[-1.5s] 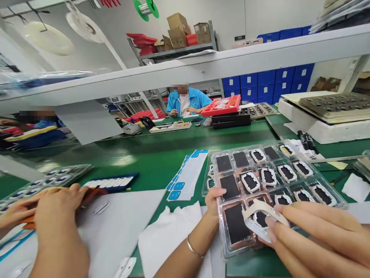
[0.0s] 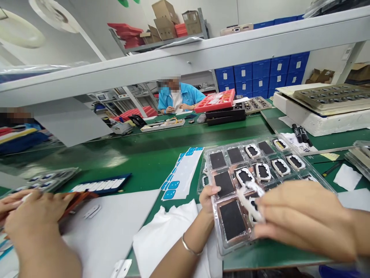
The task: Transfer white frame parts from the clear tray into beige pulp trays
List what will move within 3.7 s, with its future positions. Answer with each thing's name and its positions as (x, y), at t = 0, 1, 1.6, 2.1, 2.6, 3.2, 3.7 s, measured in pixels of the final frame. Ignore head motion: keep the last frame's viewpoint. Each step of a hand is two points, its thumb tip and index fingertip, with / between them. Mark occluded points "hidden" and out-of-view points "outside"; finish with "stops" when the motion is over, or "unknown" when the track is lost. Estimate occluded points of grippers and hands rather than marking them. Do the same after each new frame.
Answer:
clear plastic tray: (257, 185) (203, 156) (221, 162) (204, 155) (208, 157) (214, 159) (201, 154)
white frame part: (251, 203) (193, 170) stops
white frame part: hidden (264, 158) (267, 119) hidden hidden hidden hidden
white frame part: hidden hidden hidden hidden (255, 148) (180, 185) (159, 189)
left hand: (215, 187)/(225, 165) (162, 162)/(167, 158) (180, 161)/(184, 159) (164, 163)/(171, 158) unknown
right hand: (260, 221)/(262, 215) (264, 153)/(268, 152) (262, 129)/(263, 118) (250, 130)/(251, 126) (256, 146)/(257, 142) (193, 180)/(184, 163) (243, 151)/(244, 144)

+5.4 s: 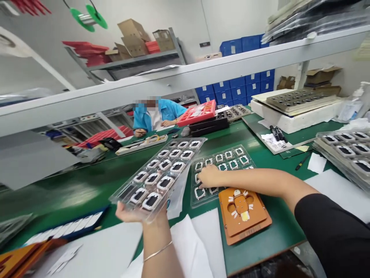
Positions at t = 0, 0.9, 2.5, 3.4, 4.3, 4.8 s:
clear plastic tray: hidden (203, 169) (223, 171) stops
beige pulp tray: (296, 100) (296, 100) (296, 100) (296, 100) (298, 103) (287, 117)
white frame part: (199, 178) (168, 166) (197, 164) (197, 164) (197, 164) hidden
right hand: (197, 184)/(198, 178) (157, 175)/(155, 168) (250, 142)/(252, 135) (282, 112)/(290, 102) (304, 102)/(306, 106) (280, 117)/(276, 120)

